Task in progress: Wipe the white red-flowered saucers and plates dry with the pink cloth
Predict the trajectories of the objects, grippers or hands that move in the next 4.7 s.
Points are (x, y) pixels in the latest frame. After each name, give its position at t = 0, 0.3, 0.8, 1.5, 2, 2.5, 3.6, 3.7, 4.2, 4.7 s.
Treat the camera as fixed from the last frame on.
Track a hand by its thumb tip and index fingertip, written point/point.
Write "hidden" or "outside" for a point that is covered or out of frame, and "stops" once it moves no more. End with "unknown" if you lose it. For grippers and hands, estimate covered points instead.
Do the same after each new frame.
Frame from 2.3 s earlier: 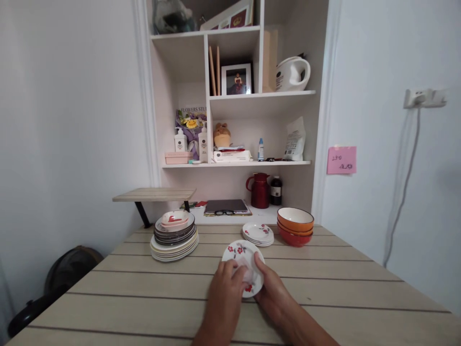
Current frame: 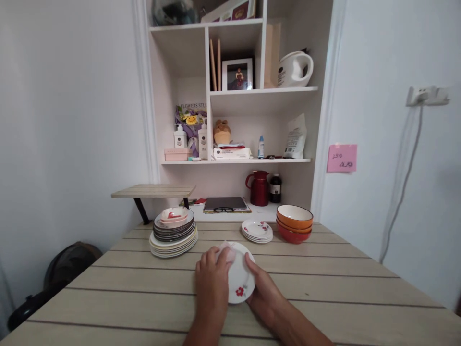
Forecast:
white saucer with red flowers: (235, 272) (241, 264) (242, 263) (246, 260) (239, 264) (237, 269) (242, 262) (237, 267) (241, 263) (241, 265)
pale pink cloth: (227, 255) (247, 267) (238, 262) (240, 253) (233, 252) (242, 266) (245, 268) (243, 267) (246, 267) (237, 261)
left hand: (224, 265)/(229, 250) (241, 276)/(249, 263) (233, 272)/(240, 260) (235, 273)/(242, 249) (227, 261)/(232, 252) (246, 271)/(250, 267) (245, 273)/(249, 270) (245, 272)/(250, 267) (244, 274)/(250, 267) (235, 269)/(239, 260)
right hand: (243, 253)/(230, 256) (251, 248)/(237, 254) (252, 248)/(239, 252) (255, 244)/(241, 247) (249, 249)/(233, 250) (247, 250)/(233, 255) (252, 248)/(237, 253) stops

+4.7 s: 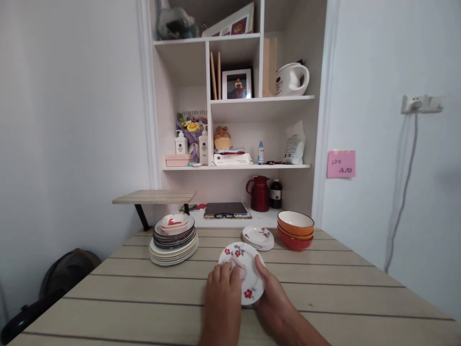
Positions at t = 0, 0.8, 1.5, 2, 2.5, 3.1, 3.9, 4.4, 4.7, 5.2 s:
white saucer with red flowers: (241, 273) (238, 273) (243, 269) (238, 276) (236, 277) (237, 278) (236, 281) (238, 274) stops
pale pink cloth: (237, 269) (247, 270) (239, 266) (228, 259) (240, 270) (244, 274) (226, 261) (245, 272) (227, 260) (242, 269)
left hand: (235, 277)/(240, 268) (247, 283)/(252, 273) (238, 277)/(242, 265) (228, 269)/(231, 256) (240, 276)/(244, 262) (242, 277)/(249, 266) (228, 269)/(230, 256) (243, 283)/(255, 269) (226, 268)/(230, 254) (240, 280)/(251, 266)

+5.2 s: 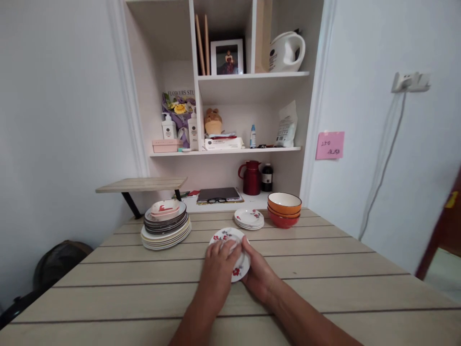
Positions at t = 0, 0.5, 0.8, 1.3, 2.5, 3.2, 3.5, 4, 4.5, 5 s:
pale pink cloth: (233, 249) (220, 242) (220, 242) (221, 241) (228, 256) (225, 248) (226, 248) (215, 242) (247, 261) (221, 243)
left hand: (231, 259)/(241, 246) (221, 253)/(221, 232) (220, 248)/(223, 239) (220, 248)/(219, 233) (228, 257)/(235, 255) (227, 253)/(232, 246) (227, 255)/(233, 246) (215, 248)/(218, 240) (248, 266)/(252, 261) (222, 248)/(225, 241)
right hand: (240, 237)/(225, 242) (242, 237)/(226, 240) (243, 236)/(225, 240) (243, 235)/(224, 239) (247, 233)/(228, 240) (238, 239)/(222, 247) (238, 239)/(222, 248) (245, 235)/(230, 238) (249, 232)/(231, 242) (240, 237)/(224, 242)

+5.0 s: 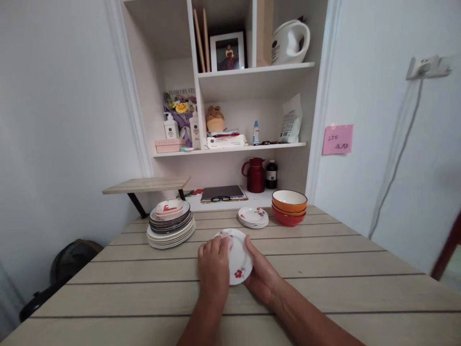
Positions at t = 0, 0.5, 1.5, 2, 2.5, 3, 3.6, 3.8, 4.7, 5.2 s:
pale pink cloth: (225, 241) (245, 253) (224, 243) (244, 254) (238, 251) (229, 242) (241, 254) (236, 245) (236, 247) (247, 259)
left hand: (226, 247)/(229, 240) (243, 259)/(251, 251) (223, 247)/(227, 239) (237, 259)/(248, 250) (232, 256)/(239, 248) (227, 250)/(230, 240) (236, 258)/(245, 247) (232, 252)/(237, 241) (233, 253)/(239, 242) (239, 266)/(253, 255)

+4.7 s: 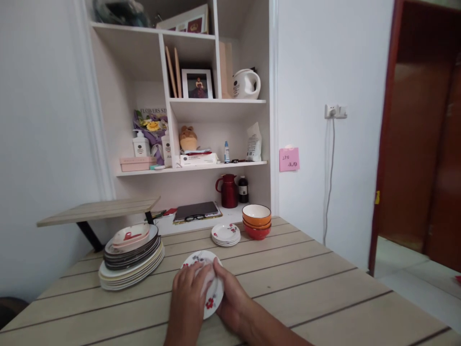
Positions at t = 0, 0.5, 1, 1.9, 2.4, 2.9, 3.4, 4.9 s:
white saucer with red flowers: (202, 284) (205, 279) (206, 283) (200, 291) (212, 269) (207, 281) stops
pale pink cloth: (207, 274) (218, 286) (196, 272) (204, 275) (217, 282) (197, 273) (185, 270) (216, 290)
left hand: (204, 281)/(210, 267) (210, 296)/(224, 280) (194, 281)/(201, 267) (197, 285)/(206, 262) (208, 291)/(224, 276) (189, 282)/(200, 265) (179, 280)/(184, 263) (212, 297)/(224, 276)
right hand: (216, 258)/(197, 267) (219, 255)/(202, 270) (215, 260)/(203, 267) (210, 263)/(197, 275) (229, 246)/(207, 257) (218, 255)/(203, 266) (218, 257)/(205, 264) (221, 252)/(202, 268)

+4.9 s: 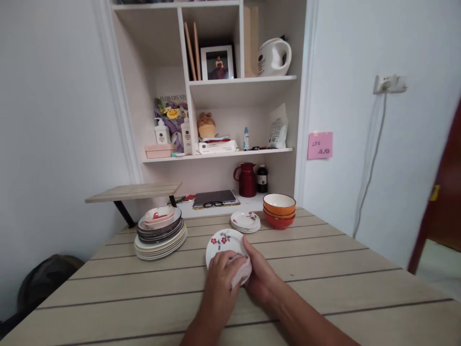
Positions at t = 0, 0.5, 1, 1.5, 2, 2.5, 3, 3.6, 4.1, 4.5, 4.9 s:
white saucer with red flowers: (229, 258) (231, 257) (226, 266) (228, 258) (235, 248) (238, 243) (226, 265) (233, 251) (228, 262) (234, 252) (222, 273)
pale pink cloth: (238, 270) (219, 256) (205, 250) (235, 262) (239, 265) (230, 261) (206, 252) (238, 267) (218, 255) (244, 272) (225, 260)
left hand: (234, 275)/(246, 259) (213, 261)/(222, 247) (201, 256)/(207, 242) (230, 264)/(239, 253) (236, 268)/(244, 256) (228, 261)/(235, 250) (203, 255)/(209, 243) (231, 271)/(246, 259) (212, 262)/(222, 246) (235, 279)/(253, 264) (221, 262)/(230, 249)
right hand: (242, 236)/(224, 249) (242, 236)/(227, 245) (234, 244)/(220, 252) (241, 238)/(223, 247) (248, 235)/(230, 241) (254, 230)/(238, 231) (235, 243)/(219, 251) (249, 231)/(227, 241) (239, 239)/(222, 246) (249, 232)/(227, 246) (232, 245)/(214, 258)

